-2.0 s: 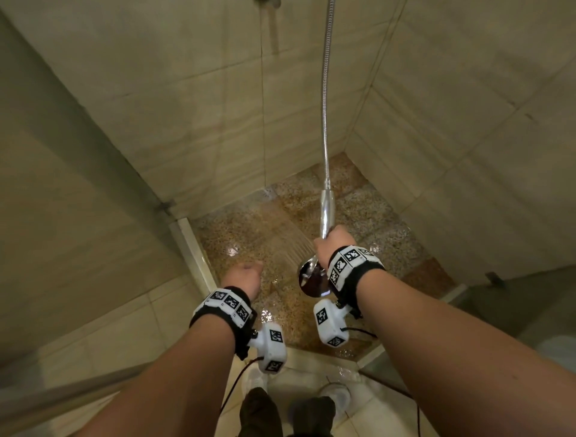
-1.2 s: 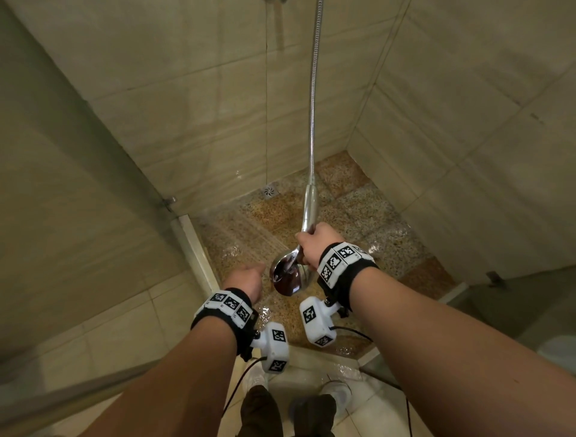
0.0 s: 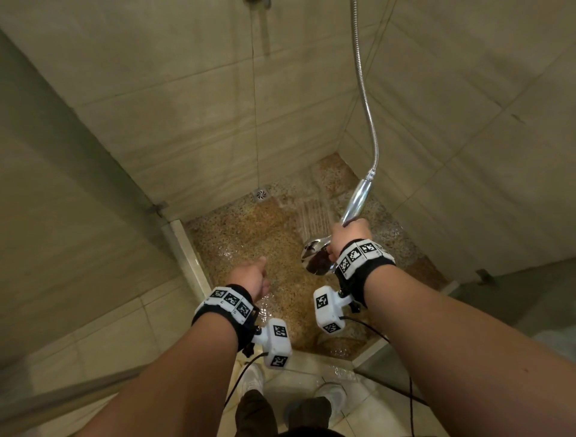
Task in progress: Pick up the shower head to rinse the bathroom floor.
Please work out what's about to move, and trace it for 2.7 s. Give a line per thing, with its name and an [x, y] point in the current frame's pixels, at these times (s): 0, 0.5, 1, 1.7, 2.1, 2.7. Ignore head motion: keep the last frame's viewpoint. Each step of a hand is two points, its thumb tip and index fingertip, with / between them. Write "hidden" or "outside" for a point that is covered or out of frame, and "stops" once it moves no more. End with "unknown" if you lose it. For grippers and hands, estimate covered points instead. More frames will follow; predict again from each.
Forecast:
chrome handheld shower head: [340, 230] [369, 250] [348, 251] [315, 244] [325, 242] [387, 206]
left hand: [265, 258]/[265, 266] [268, 259]/[268, 271] [273, 258]/[272, 268] [281, 263]/[283, 264] [293, 259]/[296, 264] [307, 245]/[304, 249]
right hand: [335, 224]/[344, 228] [367, 247]/[373, 253] [342, 247]/[352, 251] [312, 230]/[314, 240] [319, 227]/[323, 236] [387, 195]/[397, 201]

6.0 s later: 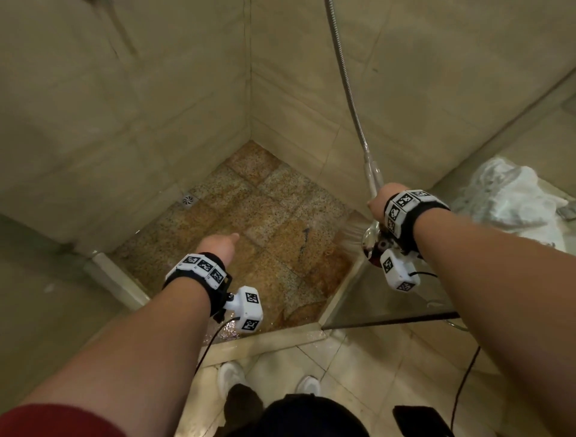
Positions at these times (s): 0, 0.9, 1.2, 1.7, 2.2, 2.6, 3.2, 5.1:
chrome handheld shower head: [376, 212] [273, 280] [256, 291] [231, 286] [219, 278] [220, 278] [228, 268] [231, 225]
left hand: [234, 236]/[229, 246] [172, 333]/[173, 337] [158, 353]/[159, 360] [152, 357]/[152, 364] [147, 353]/[145, 359] [150, 354]/[149, 359] [159, 343]/[159, 354] unknown
right hand: [375, 212]/[382, 193] [259, 263]/[276, 266] [240, 275]/[259, 281] [217, 269]/[233, 274] [203, 265]/[222, 264] [206, 264]/[222, 266] [217, 252]/[232, 255] [219, 212]/[230, 217]

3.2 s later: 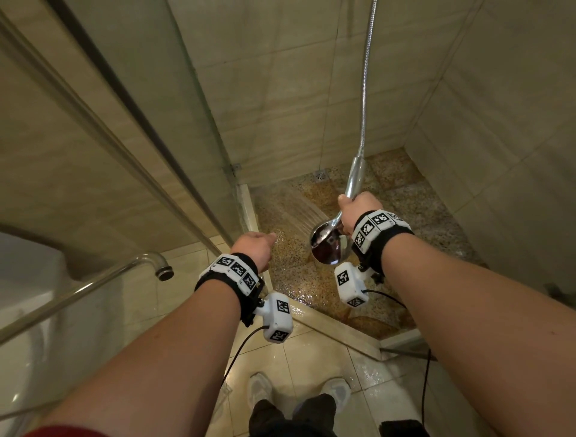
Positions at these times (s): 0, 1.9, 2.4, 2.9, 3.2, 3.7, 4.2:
chrome handheld shower head: [343, 213] [359, 187] [410, 189] [493, 187] [490, 194] [491, 192] [512, 196]
right hand: [342, 195]/[350, 206] [356, 171]/[361, 180] [397, 178]/[409, 185] [475, 181]/[500, 185] [470, 182]/[495, 189] [470, 184]/[493, 189] [506, 190]/[506, 181]

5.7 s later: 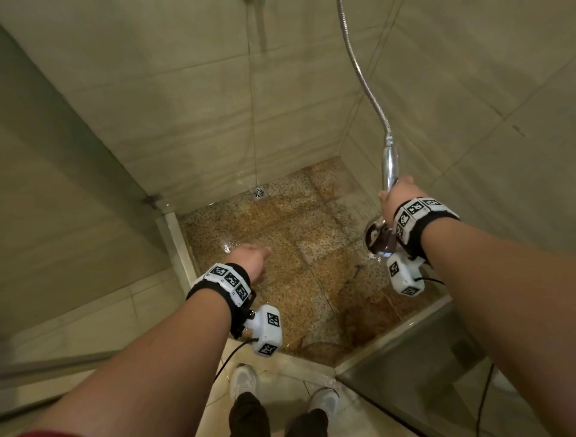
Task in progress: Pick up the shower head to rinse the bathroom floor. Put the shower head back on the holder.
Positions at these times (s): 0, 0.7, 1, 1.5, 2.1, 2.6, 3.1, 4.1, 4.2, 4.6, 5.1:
chrome handheld shower head: [387, 200] [319, 213] [378, 201] [405, 206] [354, 224] [356, 219] [302, 228] [340, 132] [347, 118] [345, 65] [330, 58]
left hand: [270, 246]/[266, 252] [248, 257]/[244, 263] [256, 253]/[252, 261] [264, 254]/[261, 261] [261, 257]/[255, 262] [247, 262]/[243, 265] [242, 260]/[241, 265] [319, 167]/[311, 130] [323, 153]/[316, 118] [312, 120]/[299, 98] [300, 111]/[286, 105]
right hand: [387, 192]/[402, 189] [315, 210]/[328, 202] [373, 199]/[391, 191] [403, 201]/[422, 198] [348, 219]/[360, 213] [350, 211]/[366, 208] [296, 218]/[306, 216] [353, 125]/[331, 120] [353, 109]/[330, 104] [378, 45]/outside [423, 53]/[426, 17]

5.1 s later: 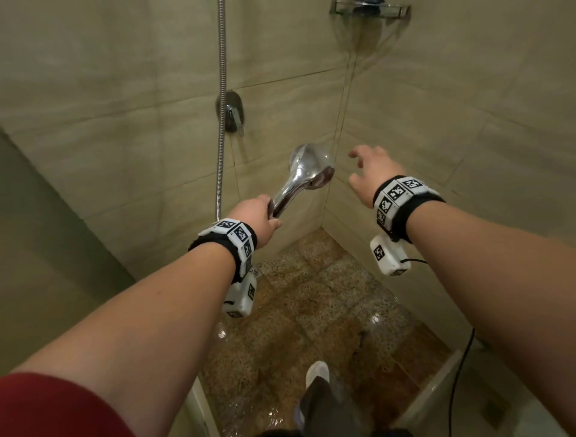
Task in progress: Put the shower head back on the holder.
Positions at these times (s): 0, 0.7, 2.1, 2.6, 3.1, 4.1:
chrome handheld shower head: [295, 183] [296, 147] [265, 134] hidden hidden [255, 162]
left hand: [280, 219]/[269, 216] [287, 167]/[280, 166] [260, 140]/[258, 141] unknown
right hand: [356, 174]/[353, 152] [338, 151]/[336, 143] [245, 104]/[246, 107] [233, 111]/[232, 120] [241, 100]/[240, 107] [233, 102]/[232, 119]

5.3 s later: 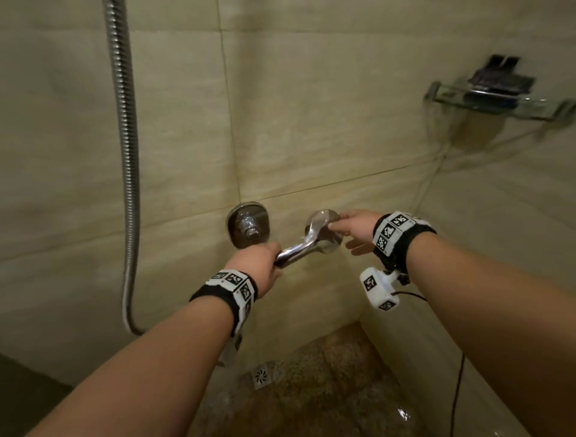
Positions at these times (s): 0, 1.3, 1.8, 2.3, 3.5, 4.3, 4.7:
chrome handheld shower head: [306, 243] [383, 192] [382, 197] [386, 190] outside hidden hidden
left hand: [283, 268]/[278, 256] [351, 229]/[352, 227] [350, 234]/[351, 231] [356, 231]/[356, 229] outside/[454, 9] outside outside
right hand: [329, 225]/[331, 224] [400, 200]/[409, 162] [398, 205]/[406, 168] [394, 178]/[404, 162] outside unknown

